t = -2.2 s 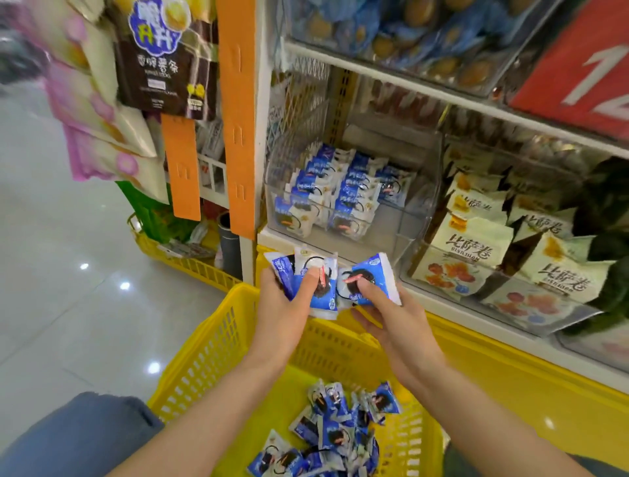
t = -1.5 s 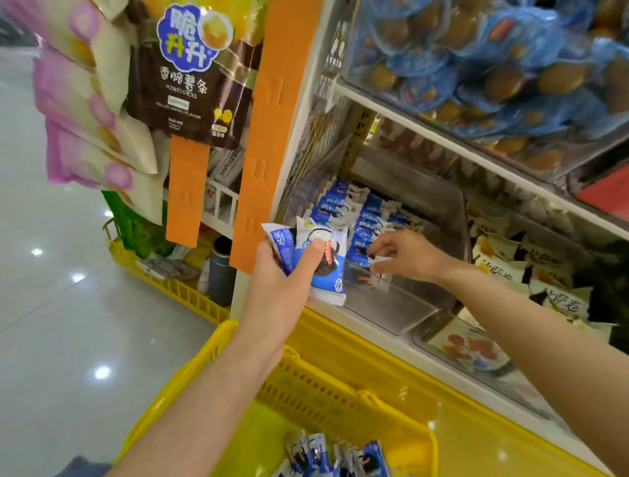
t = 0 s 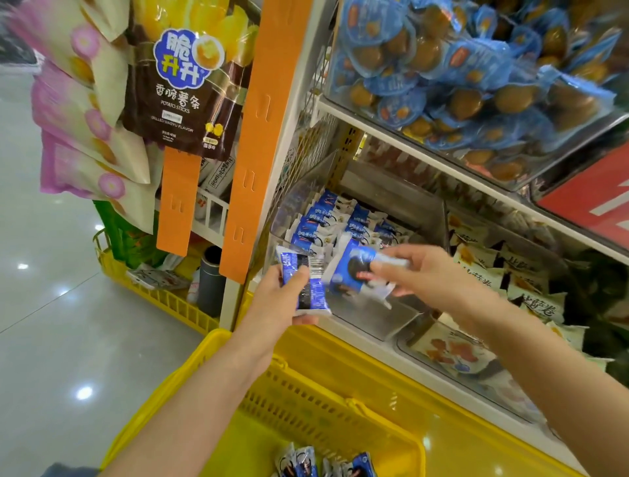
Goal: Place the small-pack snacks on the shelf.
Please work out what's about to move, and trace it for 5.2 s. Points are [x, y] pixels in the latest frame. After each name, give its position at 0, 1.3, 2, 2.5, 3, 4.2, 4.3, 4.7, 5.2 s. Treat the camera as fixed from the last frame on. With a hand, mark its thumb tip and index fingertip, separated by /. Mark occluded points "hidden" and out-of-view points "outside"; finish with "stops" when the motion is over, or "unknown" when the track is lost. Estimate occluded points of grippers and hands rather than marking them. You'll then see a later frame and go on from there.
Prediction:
blue and white Oreo packet: [359, 270] [400, 243] hidden hidden hidden hidden hidden hidden hidden
blue and white Oreo packet: [303, 280] [331, 277] [375, 260] [402, 232] [386, 240] [392, 256] stops
left hand: [310, 262]/[309, 262] [333, 276]/[343, 266] [372, 264]/[362, 232] [332, 255]/[327, 263] [326, 259]/[332, 264] [311, 439]/[320, 434] [285, 468]/[289, 467] outside outside
right hand: [369, 263]/[363, 259] [340, 322]/[338, 318] [369, 254]/[378, 266] [404, 233]/[415, 226] [387, 250]/[388, 237] [334, 455]/[330, 444] outside/[319, 468] outside outside

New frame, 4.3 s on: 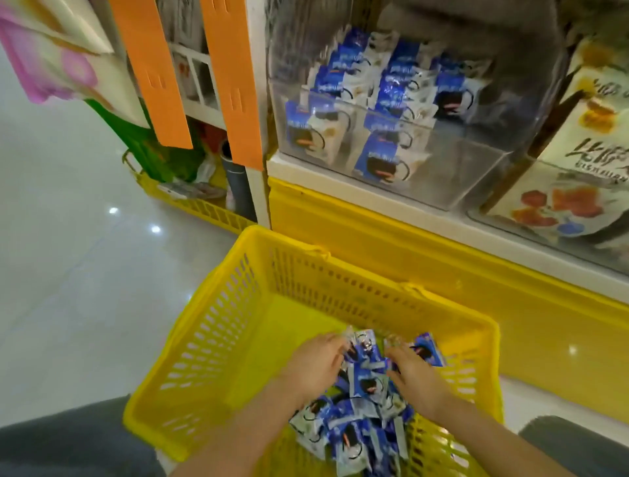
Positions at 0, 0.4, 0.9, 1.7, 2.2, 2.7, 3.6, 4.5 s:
blue and white Oreo packet: hidden [317, 403] [318, 403] [318, 341] [296, 340] [301, 330] [316, 116] [273, 36]
blue and white Oreo packet: hidden [362, 385] [358, 370] [334, 374] [310, 376] [314, 366] [346, 171] [314, 86]
blue and white Oreo packet: hidden hidden hidden hidden [353, 448] [358, 386] [479, 32] [459, 82]
left hand: [343, 348]/[347, 347] [329, 416]/[323, 396] [329, 421]/[318, 397] [346, 357]/[334, 341] [323, 358]/[308, 339] [330, 351]/[318, 334] [361, 131]/[351, 127] [309, 26]/[300, 38]
right hand: [383, 364]/[379, 347] [362, 388]/[364, 359] [356, 373]/[366, 355] [363, 359]/[353, 353] [345, 454]/[354, 414] [344, 386]/[352, 362] [475, 14]/outside [451, 92]/[452, 75]

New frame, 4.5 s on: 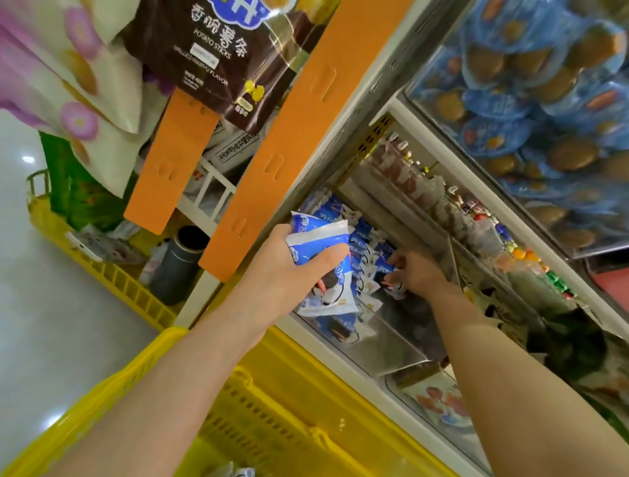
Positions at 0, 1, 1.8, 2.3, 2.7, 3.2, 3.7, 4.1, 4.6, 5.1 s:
blue and white Oreo packet: [307, 222] [310, 255] [322, 259] [335, 271] [362, 287] [430, 273] [394, 284] [389, 287] [387, 287] [405, 316]
blue and white Oreo packet: [324, 270] [347, 300] [392, 284] [389, 275] hidden hidden hidden hidden hidden hidden
blue and white Oreo packet: [391, 270] [420, 282] hidden hidden hidden hidden hidden hidden hidden hidden
left hand: [341, 240]/[321, 228] [334, 243]/[321, 252] [326, 240]/[319, 234] [340, 270]/[340, 254] [363, 287]/[357, 260] [377, 286]/[375, 249] [368, 293]/[359, 293] [368, 295]/[361, 290] [364, 292]/[360, 294] [350, 352]/[349, 323]
right hand: [386, 276]/[388, 263] [335, 304]/[343, 300] [387, 291]/[394, 276] [390, 265]/[390, 250] [377, 274]/[372, 262] [426, 263]/[442, 250] [393, 287]/[397, 264] [386, 292]/[387, 274] [390, 289]/[392, 279] [377, 405]/[388, 366]

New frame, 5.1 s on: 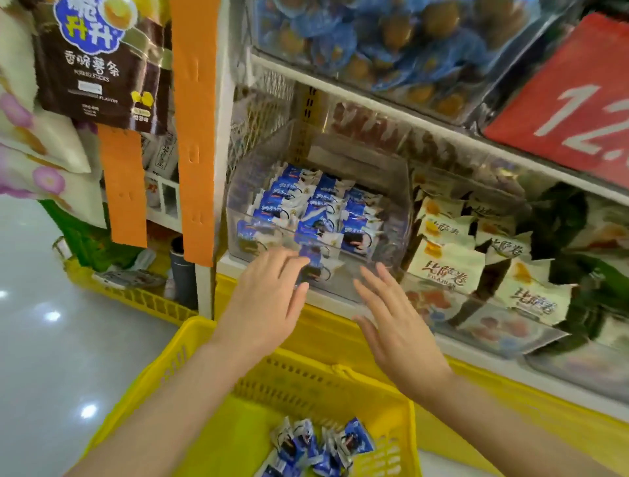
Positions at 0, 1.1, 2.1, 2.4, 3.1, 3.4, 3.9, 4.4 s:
blue and white Oreo packet: hidden [285, 441] [305, 379] [312, 327] [354, 225] [349, 222] stops
blue and white Oreo packet: hidden outside [267, 353] [266, 303] [273, 223] [274, 232] [317, 246] [329, 268]
left hand: [305, 278]/[306, 258] outside [287, 364]/[282, 340] [278, 297]/[276, 282] [273, 218]/[259, 202] [276, 231]/[266, 209] [307, 254]/[312, 219] [322, 265]/[316, 256]
right hand: [355, 318]/[356, 284] [286, 444]/[289, 432] [305, 381]/[312, 343] [310, 326]/[309, 304] [356, 242]/[356, 227] [356, 237]/[351, 220] [314, 228]/[313, 234] [323, 282]/[315, 239]

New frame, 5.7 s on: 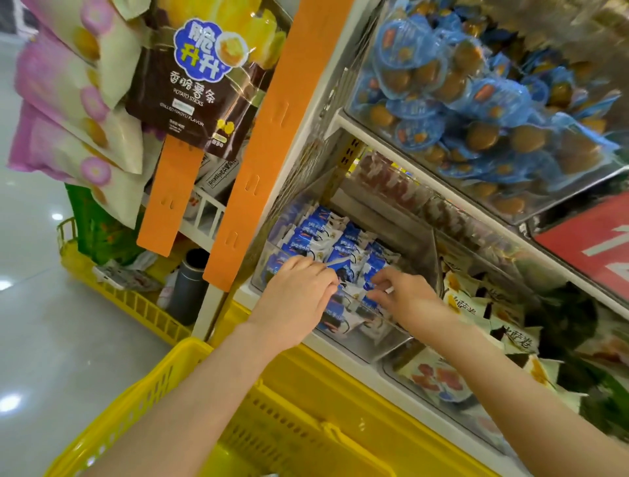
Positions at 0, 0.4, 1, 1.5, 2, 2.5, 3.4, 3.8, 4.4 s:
blue and white Oreo packet: [374, 290] [375, 316] [375, 316] [375, 316] [375, 316] [375, 316] hidden hidden hidden
blue and white Oreo packet: hidden hidden outside outside outside [313, 465] [386, 297] [376, 326] hidden
blue and white Oreo packet: outside outside outside outside outside [284, 454] [311, 335] [300, 306] [326, 313]
left hand: [340, 280]/[344, 276] [338, 344]/[340, 331] outside outside outside [298, 430]/[296, 417] [313, 302]/[313, 289] [305, 275]/[302, 270] [330, 303]/[331, 286]
right hand: [366, 291]/[368, 279] [367, 386]/[366, 356] outside outside outside [314, 473]/[307, 446] [383, 295]/[380, 276] [373, 314]/[370, 309] [352, 282]/[343, 276]

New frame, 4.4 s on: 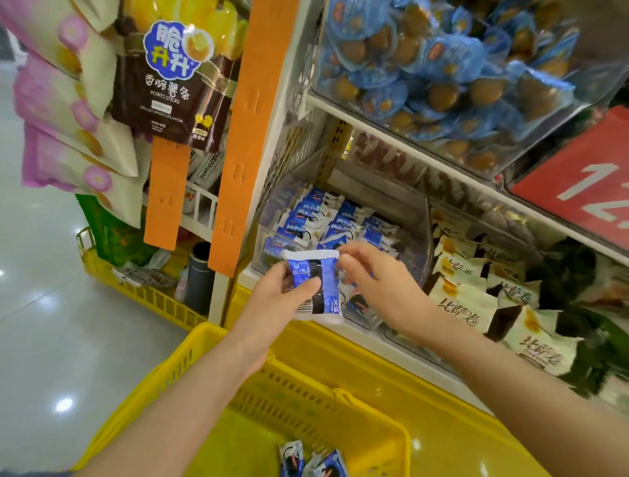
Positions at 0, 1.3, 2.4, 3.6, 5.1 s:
blue and white Oreo packet: [314, 283] [355, 202] [329, 186] stops
blue and white Oreo packet: hidden hidden hidden outside [312, 406]
blue and white Oreo packet: hidden hidden hidden [322, 473] [344, 396]
left hand: [319, 274]/[319, 258] [310, 235]/[312, 233] [300, 242]/[304, 248] outside [327, 399]/[325, 394]
right hand: [339, 253]/[331, 249] [361, 201]/[368, 207] [335, 184]/[338, 185] outside/[330, 451] [331, 403]/[332, 390]

